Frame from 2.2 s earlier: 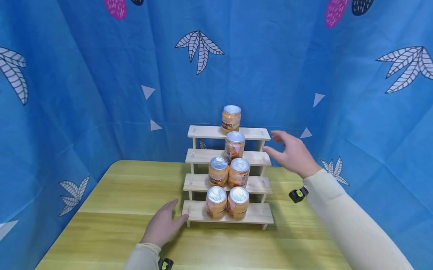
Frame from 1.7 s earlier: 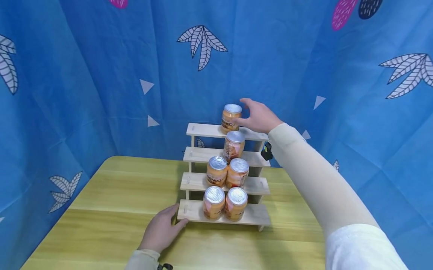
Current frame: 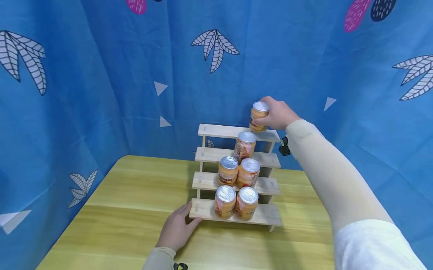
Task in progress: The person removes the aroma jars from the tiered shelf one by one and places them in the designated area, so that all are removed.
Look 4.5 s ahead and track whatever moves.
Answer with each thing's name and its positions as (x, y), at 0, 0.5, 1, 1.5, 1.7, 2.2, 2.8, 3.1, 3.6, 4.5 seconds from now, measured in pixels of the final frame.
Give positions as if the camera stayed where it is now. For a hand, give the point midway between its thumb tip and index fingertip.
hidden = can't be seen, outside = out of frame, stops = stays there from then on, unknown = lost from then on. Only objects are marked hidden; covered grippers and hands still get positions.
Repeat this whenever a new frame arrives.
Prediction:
orange aroma jar with silver top: (259, 117) (286, 123) (300, 137) (299, 148) (298, 150) (295, 160) (293, 169) (292, 174) (288, 179) (287, 183)
right hand: (258, 112) (284, 119) (297, 133) (296, 143) (295, 145) (293, 155) (291, 165) (290, 169) (286, 176) (285, 180)

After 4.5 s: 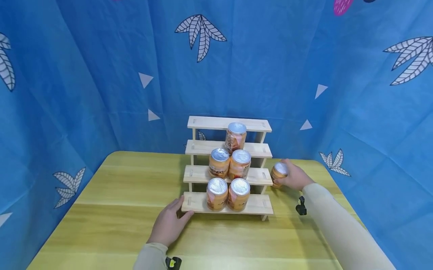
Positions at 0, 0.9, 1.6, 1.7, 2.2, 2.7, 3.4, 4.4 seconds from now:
orange aroma jar with silver top: (235, 137) (235, 137) (235, 137) (235, 137) (235, 137) (236, 136) (237, 137) (247, 135)
right hand: (277, 171) (277, 138) (254, 126) (251, 126) (239, 130) (234, 132) (233, 132) (243, 131)

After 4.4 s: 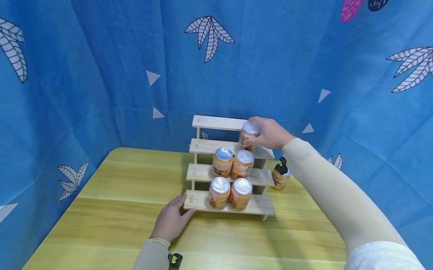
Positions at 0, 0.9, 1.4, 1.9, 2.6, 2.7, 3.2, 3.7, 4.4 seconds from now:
orange aroma jar with silver top: (250, 136) (269, 139) (279, 140) (289, 144) (302, 155) (303, 156) (304, 164) (302, 170) (299, 178)
right hand: (247, 132) (266, 132) (276, 134) (287, 138) (299, 149) (300, 151) (301, 158) (300, 166) (298, 173)

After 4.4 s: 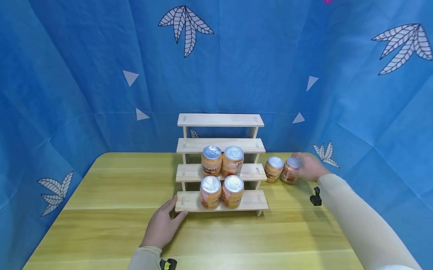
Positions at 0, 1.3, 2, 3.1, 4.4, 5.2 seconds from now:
orange aroma jar with silver top: (233, 160) (233, 160) (233, 160) (233, 160) (238, 160) (250, 157)
right hand: (290, 164) (282, 150) (269, 138) (236, 151) (234, 156) (246, 152)

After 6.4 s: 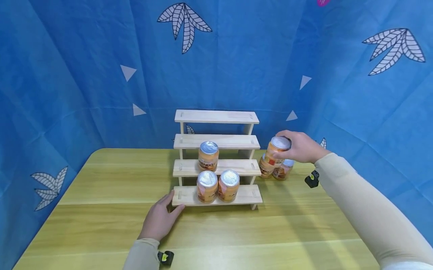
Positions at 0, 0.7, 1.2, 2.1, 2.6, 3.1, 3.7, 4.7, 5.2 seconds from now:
orange aroma jar with silver top: (277, 151) (288, 150) (296, 150) (306, 153) (305, 158) (301, 163) (299, 165) (296, 167) (296, 167)
right hand: (274, 147) (286, 145) (294, 144) (305, 146) (303, 153) (300, 159) (298, 162) (292, 152) (279, 145)

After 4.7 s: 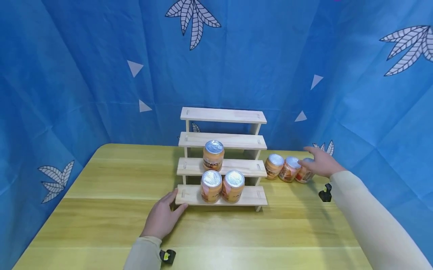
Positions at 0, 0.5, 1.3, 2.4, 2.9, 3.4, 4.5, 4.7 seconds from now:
orange aroma jar with silver top: (214, 155) (214, 155) (214, 155) (214, 155) (213, 155) (214, 155) (247, 155) (252, 154)
right hand: (300, 153) (286, 145) (260, 141) (218, 149) (211, 151) (211, 151) (243, 150) (249, 149)

